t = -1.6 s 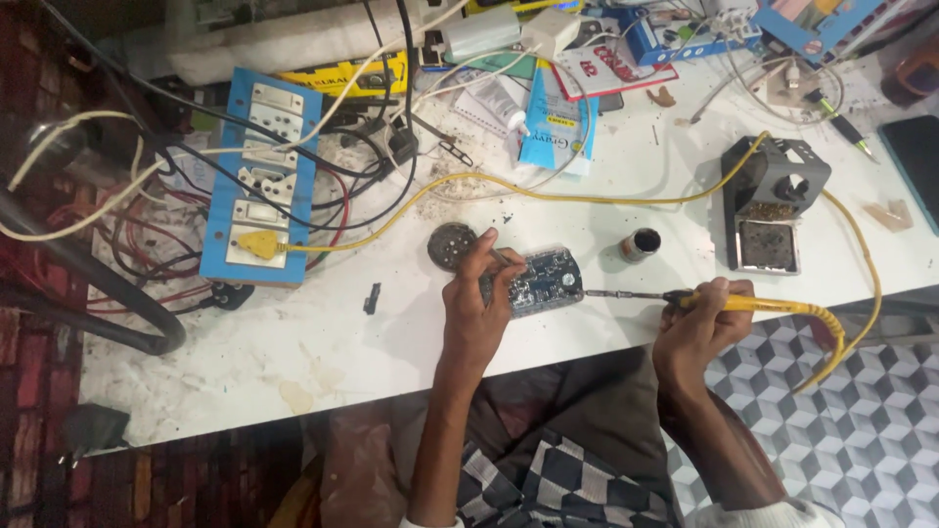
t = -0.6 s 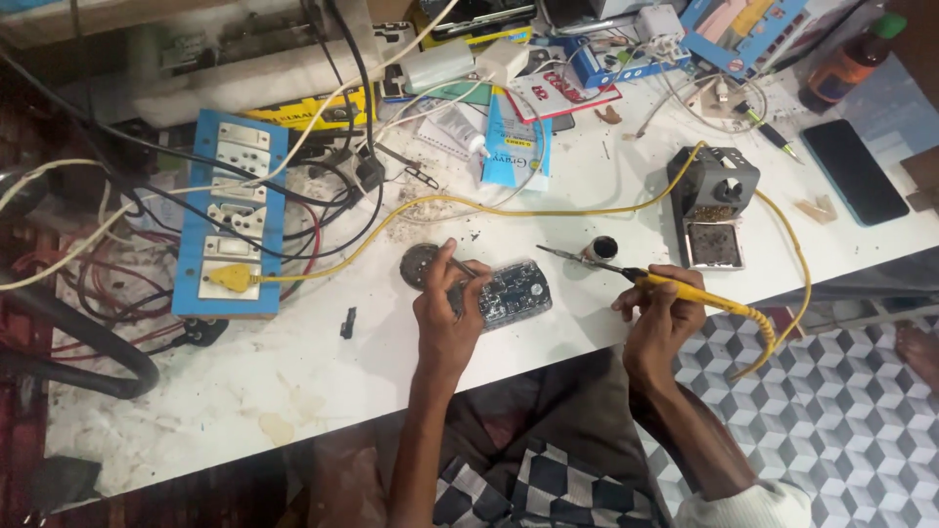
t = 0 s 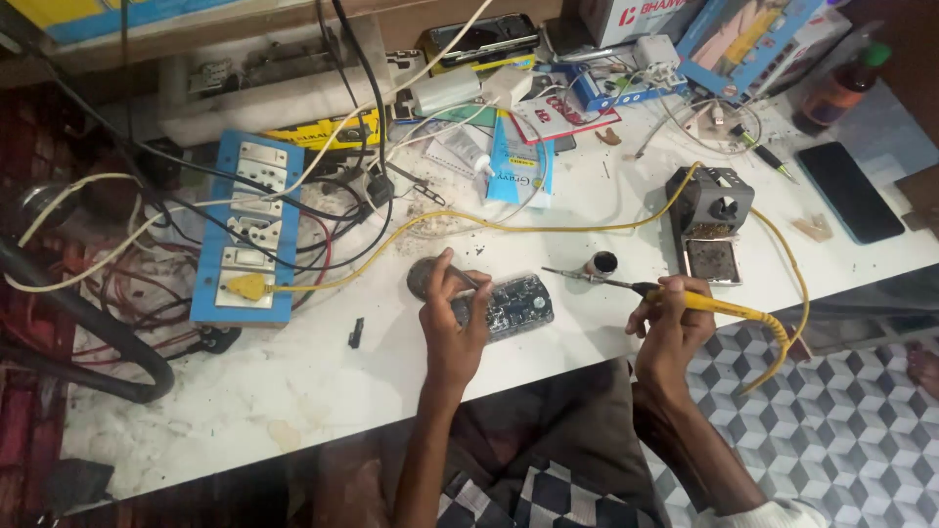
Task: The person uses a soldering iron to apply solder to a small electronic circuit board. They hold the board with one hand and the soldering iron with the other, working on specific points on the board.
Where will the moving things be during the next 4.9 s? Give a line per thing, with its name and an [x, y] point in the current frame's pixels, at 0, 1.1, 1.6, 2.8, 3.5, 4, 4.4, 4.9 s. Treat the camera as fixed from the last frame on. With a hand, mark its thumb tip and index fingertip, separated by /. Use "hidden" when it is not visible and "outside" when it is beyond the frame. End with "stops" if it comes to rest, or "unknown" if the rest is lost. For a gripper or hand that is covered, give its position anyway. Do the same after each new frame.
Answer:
yellow soldering iron: [663, 296] [654, 305] stops
left hand: [487, 288]/[448, 249] [466, 286]/[424, 251] [486, 287]/[454, 249] [485, 293]/[464, 258] [489, 292]/[465, 249] [487, 289]/[449, 245] [485, 289]/[442, 250] [489, 295]/[464, 258]
right hand: [677, 279]/[665, 283] [663, 286]/[654, 295] [657, 292]/[648, 301] [674, 296]/[662, 305] stops

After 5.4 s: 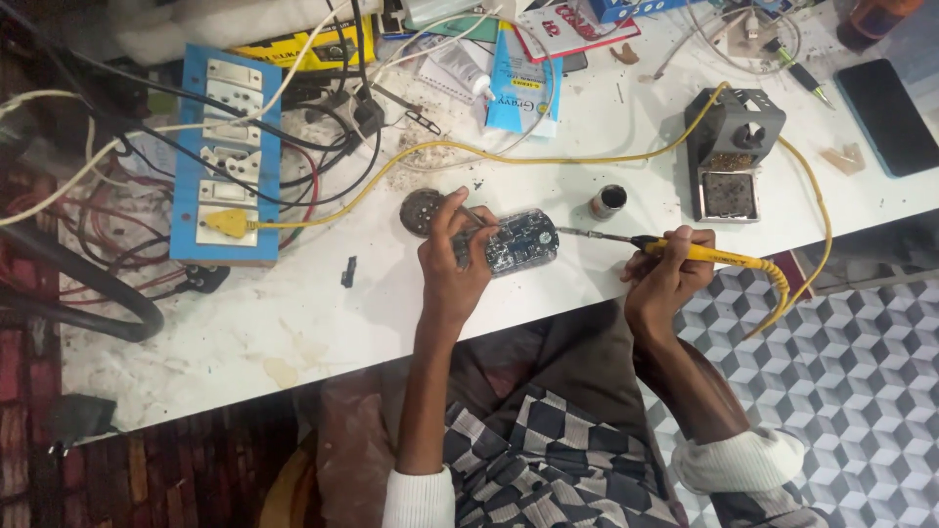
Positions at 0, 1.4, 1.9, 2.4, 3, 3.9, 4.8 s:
left hand: [490, 226]/[465, 188] [482, 215]/[453, 177] [485, 216]/[445, 169] [485, 217]/[441, 167] [485, 223]/[447, 173] [486, 225]/[453, 176] [482, 227]/[448, 184]
right hand: [689, 230]/[672, 245] [691, 219]/[676, 235] [690, 218]/[679, 238] [698, 211]/[685, 236] [696, 222]/[691, 236] [686, 226]/[686, 236] [684, 226]/[684, 238]

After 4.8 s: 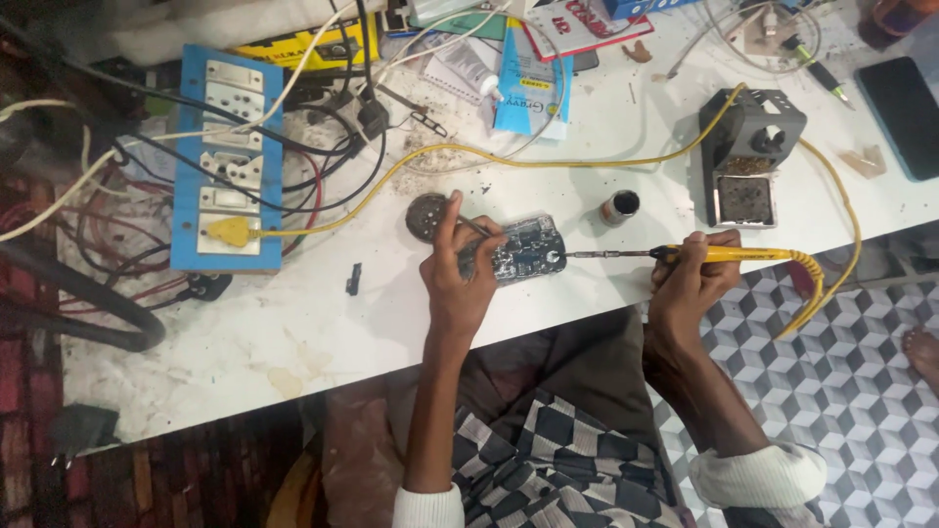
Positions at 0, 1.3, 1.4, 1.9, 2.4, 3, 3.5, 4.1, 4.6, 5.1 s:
left hand: [491, 235]/[457, 192] [496, 233]/[467, 187] [496, 236]/[468, 190] [499, 240]/[470, 201] [499, 238]/[475, 200] [500, 238]/[463, 198] [483, 240]/[453, 199] [487, 239]/[459, 200] [488, 232]/[454, 185] [491, 236]/[466, 189]

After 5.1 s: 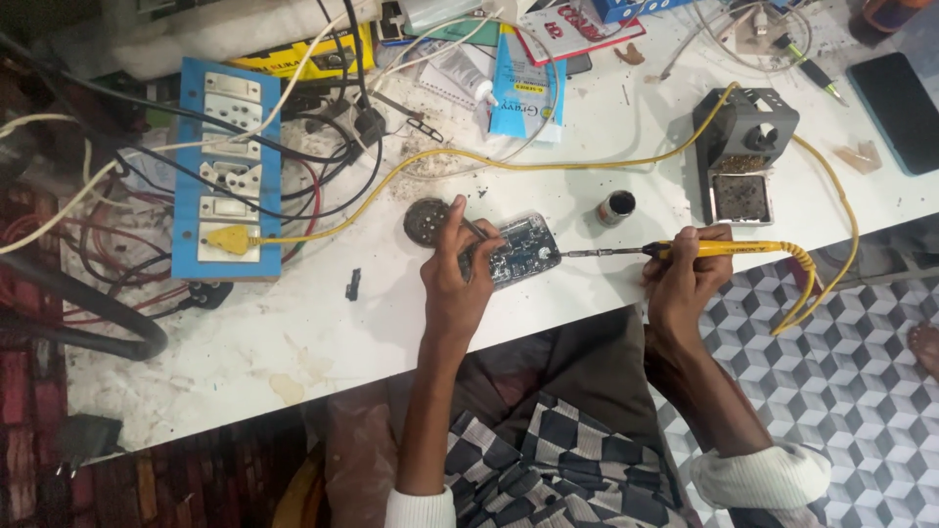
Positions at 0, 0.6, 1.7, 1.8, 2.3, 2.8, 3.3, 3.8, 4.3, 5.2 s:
yellow soldering iron: [675, 249] [675, 252] [672, 249] [669, 247] [670, 246] [671, 243] [669, 237] [682, 236] [677, 225] [668, 234]
thin metal tweezers: [475, 230] [476, 233] [476, 231] [473, 232] [475, 233] [472, 231] [474, 229] [476, 231] [462, 223] [463, 212]
left hand: [490, 241]/[464, 196] [492, 241]/[464, 198] [490, 241]/[462, 199] [492, 242]/[463, 201] [490, 242]/[459, 200] [490, 240]/[455, 200] [490, 238]/[459, 197] [488, 236]/[462, 199] [480, 232]/[442, 194] [484, 225]/[452, 183]
right hand: [692, 227]/[688, 240] [694, 229]/[691, 244] [689, 227]/[687, 241] [687, 226]/[687, 240] [689, 221]/[688, 235] [693, 220]/[689, 234] [689, 215]/[685, 230] [700, 212]/[691, 225] [703, 210]/[690, 217] [680, 226]/[682, 224]

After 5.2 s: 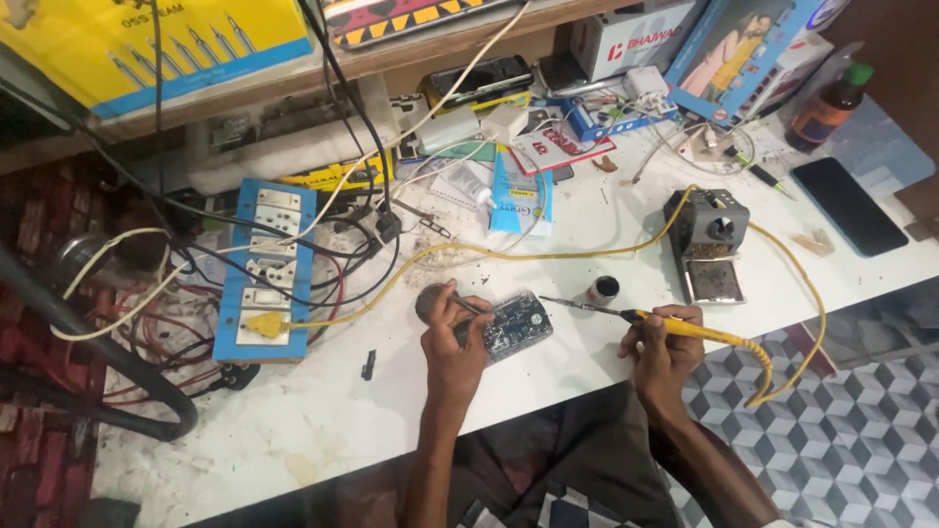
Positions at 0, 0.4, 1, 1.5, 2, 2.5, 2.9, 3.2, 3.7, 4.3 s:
yellow soldering iron: [648, 320] [650, 320] [649, 343] [651, 343] [651, 341] [648, 335] [656, 335] [641, 331] stops
thin metal tweezers: [467, 305] [469, 309] [473, 310] [475, 310] [473, 312] [476, 314] [469, 308] [463, 303] [455, 296] [455, 287]
left hand: [486, 316]/[457, 280] [483, 321]/[458, 281] [490, 323]/[457, 286] [489, 321]/[462, 284] [486, 319]/[455, 285] [486, 322]/[466, 291] [489, 320]/[472, 291] [479, 317]/[467, 288] [476, 312]/[440, 281] [478, 302]/[435, 259]
right hand: [657, 312]/[660, 311] [657, 308]/[656, 314] [662, 327]/[665, 335] [666, 328]/[669, 336] [666, 321]/[670, 331] [660, 322]/[660, 329] stops

